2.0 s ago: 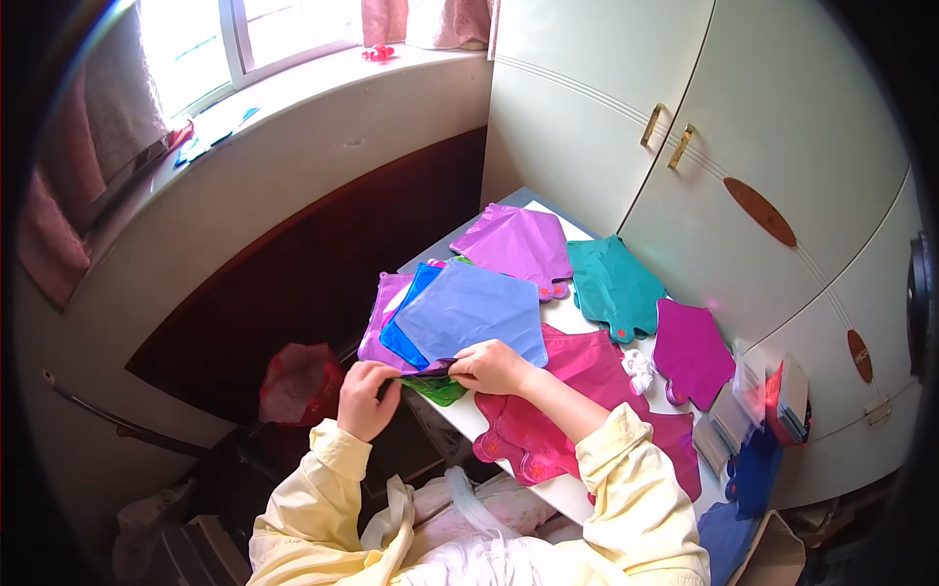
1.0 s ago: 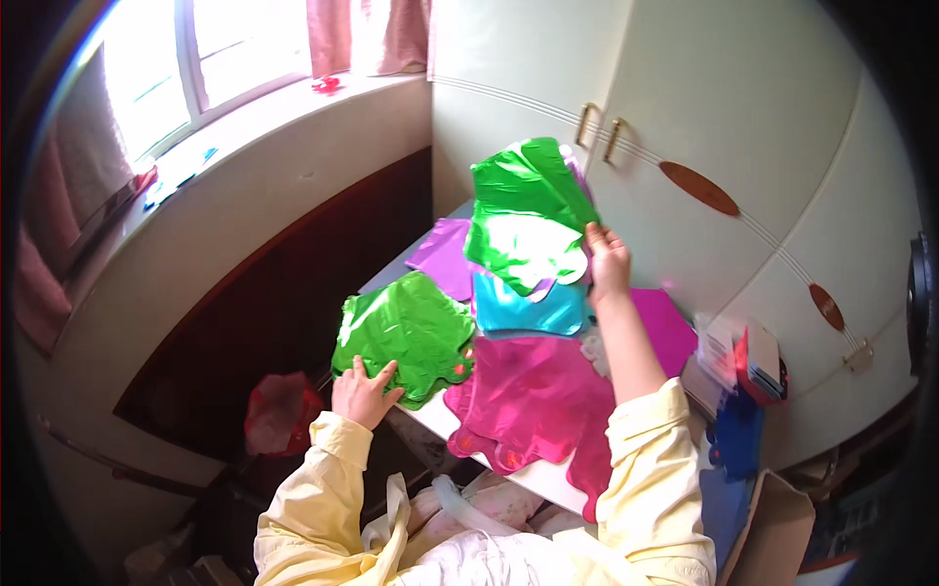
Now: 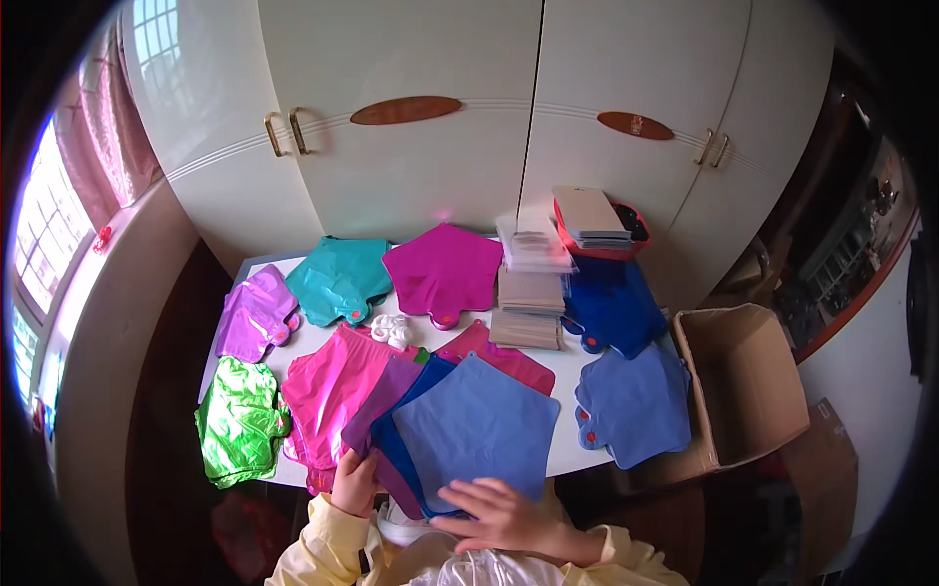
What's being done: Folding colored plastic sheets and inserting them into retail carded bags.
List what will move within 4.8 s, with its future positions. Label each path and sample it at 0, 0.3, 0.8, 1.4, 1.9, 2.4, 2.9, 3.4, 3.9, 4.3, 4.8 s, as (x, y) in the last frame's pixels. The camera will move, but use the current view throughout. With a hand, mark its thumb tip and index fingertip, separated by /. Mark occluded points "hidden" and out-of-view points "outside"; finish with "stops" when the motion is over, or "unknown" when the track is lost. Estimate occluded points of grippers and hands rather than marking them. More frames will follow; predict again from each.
stack of colored foil balloon sheets (blue top, pink underside): (467, 428) (483, 436) (477, 418) (468, 418) (460, 442) (463, 439) (464, 451) (464, 448) (476, 450) (482, 447) (490, 455)
left hand: (376, 452)/(381, 436) (393, 448)/(403, 437) (406, 403)/(384, 373) (449, 502)/(468, 494) (469, 508)/(494, 514) (472, 513)/(473, 526) (466, 517)/(493, 517) (452, 501)/(482, 501) (478, 511)/(497, 517) (482, 511)/(505, 518) (484, 516)/(508, 529)
right hand: (459, 534)/(448, 508) (518, 476)/(544, 434) (488, 450)/(510, 411) (508, 382)/(525, 359) (506, 422)/(515, 396) (478, 370)/(484, 345) (472, 380)/(483, 365) (452, 354)/(465, 358) (454, 360)/(472, 366) (469, 359)/(486, 367) (485, 363)/(503, 366)

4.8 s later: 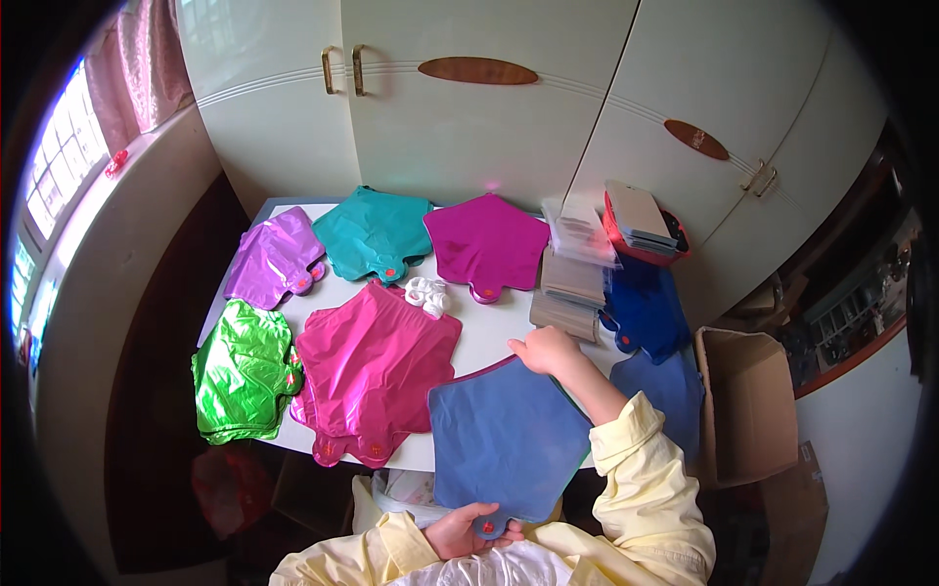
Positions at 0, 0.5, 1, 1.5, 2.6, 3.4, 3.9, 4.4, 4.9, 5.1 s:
stack of colored foil balloon sheets (blue top, pink underside): (508, 439) (493, 432) (497, 434) (490, 433) (496, 431) (500, 436) (498, 436) (512, 434) (512, 411) (510, 408)
left hand: (494, 502)/(515, 518) (487, 489)/(506, 497) (493, 498)/(503, 508) (475, 490)/(504, 508) (475, 490)/(495, 508) (493, 501)/(507, 514) (483, 489)/(517, 512) (493, 481)/(520, 504) (503, 469)/(517, 486) (500, 470)/(517, 484)
right hand: (515, 344)/(531, 351) (492, 340)/(511, 351) (503, 350)/(517, 359) (499, 347)/(507, 354) (530, 396)/(532, 392) (509, 346)/(517, 345) (503, 346)/(511, 353) (526, 347)/(530, 342) (514, 416)/(512, 390) (513, 411)/(510, 384)

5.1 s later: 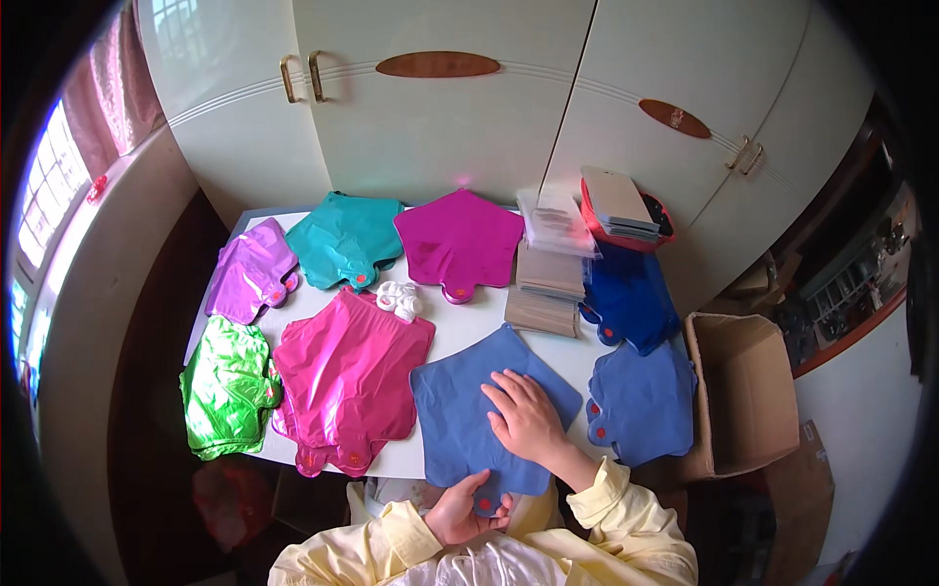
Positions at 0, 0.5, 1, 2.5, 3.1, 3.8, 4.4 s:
stack of colored foil balloon sheets (blue top, pink underside): (491, 410) (491, 414) (497, 413) (514, 415) (514, 415) (509, 416) (506, 403)
left hand: (485, 473)/(503, 486) (439, 440)/(449, 435) (440, 400)/(422, 404) (479, 420)/(470, 419) (496, 425)/(488, 414) (480, 416)/(480, 369) (464, 394)/(470, 358)
right hand: (494, 413)/(489, 386) (490, 416)/(484, 388) (487, 420)/(477, 388) (483, 417)/(479, 388) (495, 395)/(509, 388) (503, 393)/(509, 386) (487, 395)/(487, 373)

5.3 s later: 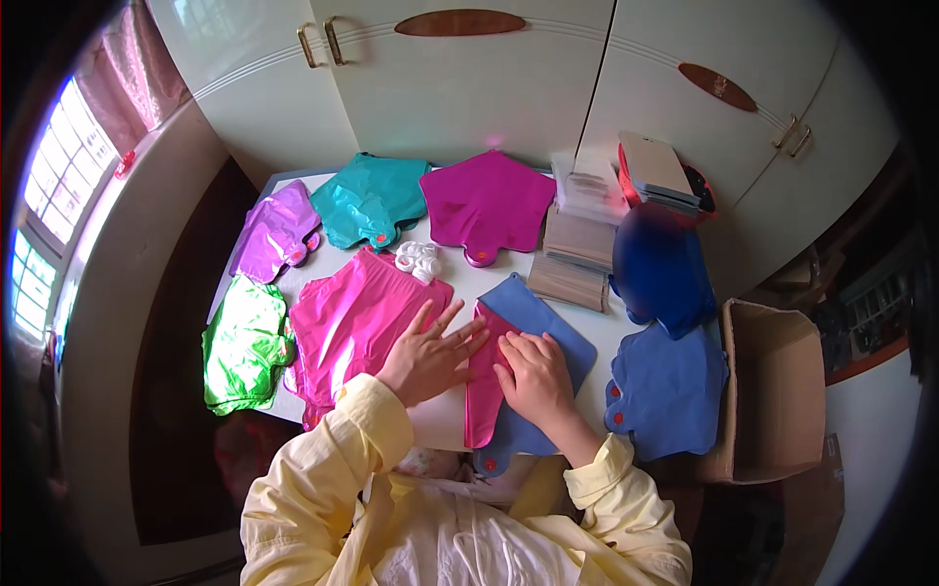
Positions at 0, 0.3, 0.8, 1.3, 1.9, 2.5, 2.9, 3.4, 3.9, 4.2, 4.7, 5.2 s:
stack of colored foil balloon sheets (blue top, pink underside): (519, 372) (520, 373) (521, 374) (517, 375) (516, 384) (499, 375) stops
left hand: (476, 377)/(486, 330) (469, 428)/(488, 367) (474, 446)/(487, 375) (487, 413)/(512, 331) (491, 436)/(514, 355) (503, 431)/(509, 348) (486, 422)/(491, 362) (486, 343)/(476, 341) (476, 340)/(470, 337) stops
right hand: (500, 365)/(504, 340) (499, 365)/(504, 338) (497, 369)/(504, 340) (526, 356)/(540, 327) (551, 362)/(571, 333) (512, 409)/(540, 361) (500, 407)/(506, 369) (494, 406)/(502, 374) (498, 412)/(503, 384) (497, 413)/(502, 385) (495, 414)/(499, 388) (497, 416)/(496, 390)

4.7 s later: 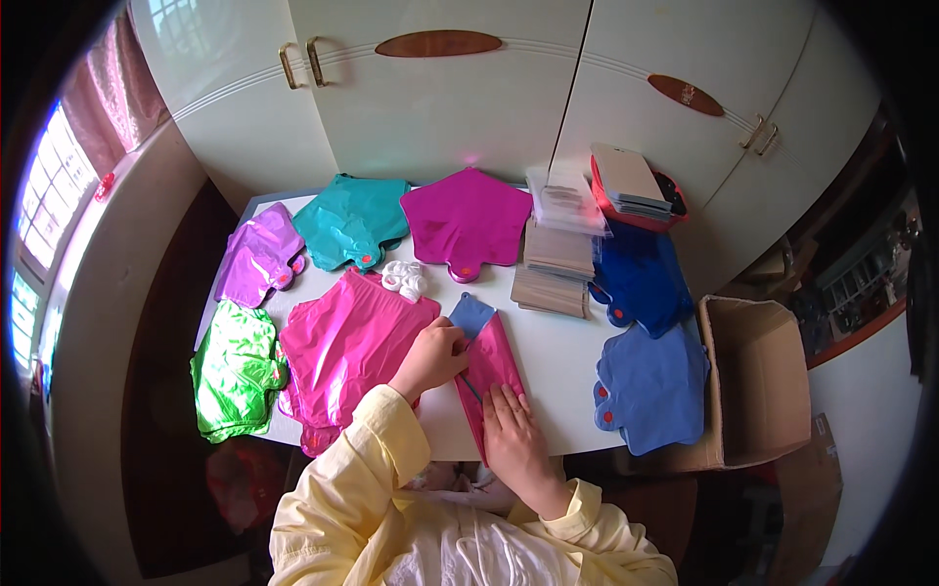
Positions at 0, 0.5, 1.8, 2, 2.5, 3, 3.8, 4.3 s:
left hand: (465, 356)/(456, 352) (464, 355)/(458, 349) (483, 342)/(491, 309) (482, 340)/(494, 307) (481, 342)/(492, 308) (482, 340)/(493, 307) (462, 370)/(430, 318) (469, 389)/(451, 377)
right hand: (489, 423)/(491, 397) (491, 425)/(488, 400) (523, 368)/(522, 361) (508, 331)/(517, 330) (514, 376)/(539, 352) (536, 437)/(554, 400) (492, 433)/(490, 406) (491, 428)/(485, 401)

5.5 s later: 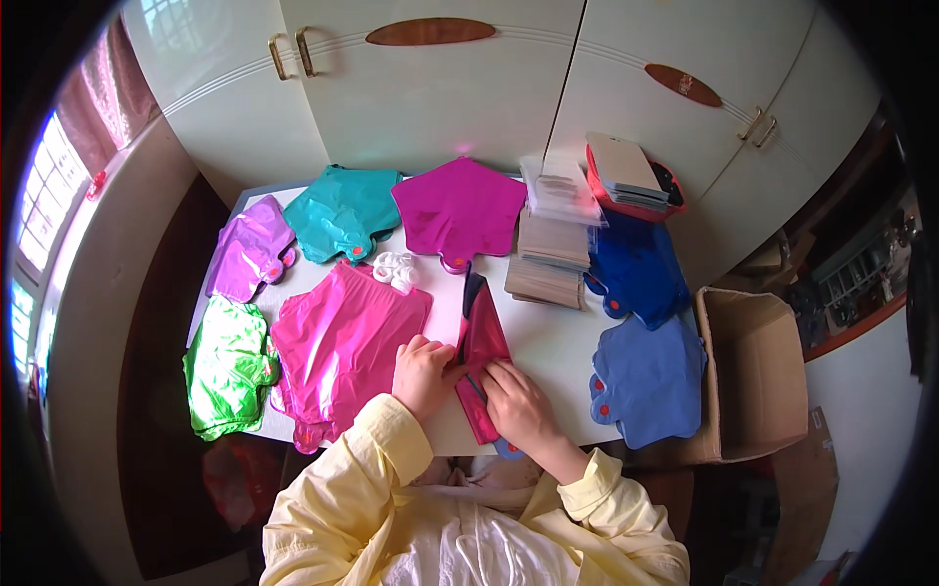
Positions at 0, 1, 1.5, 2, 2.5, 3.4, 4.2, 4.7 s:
stack of colored foil balloon sheets (blue top, pink underside): (484, 366) (484, 366) (480, 363) (484, 369) (487, 394) (502, 409) (502, 414) (499, 423)
left hand: (462, 370)/(450, 365) (469, 370)/(449, 365) (465, 368)/(450, 361) (464, 372)/(450, 371) (455, 383)/(463, 372) (454, 407)/(465, 374) (474, 449)/(468, 382) (467, 455)/(467, 387)
right hand: (490, 394)/(485, 374) (492, 396)/(478, 378) (498, 390)/(494, 368) (500, 389)/(505, 364) (489, 400)/(488, 386) (493, 420)/(490, 385) (509, 374)/(489, 364) (511, 405)/(486, 392)

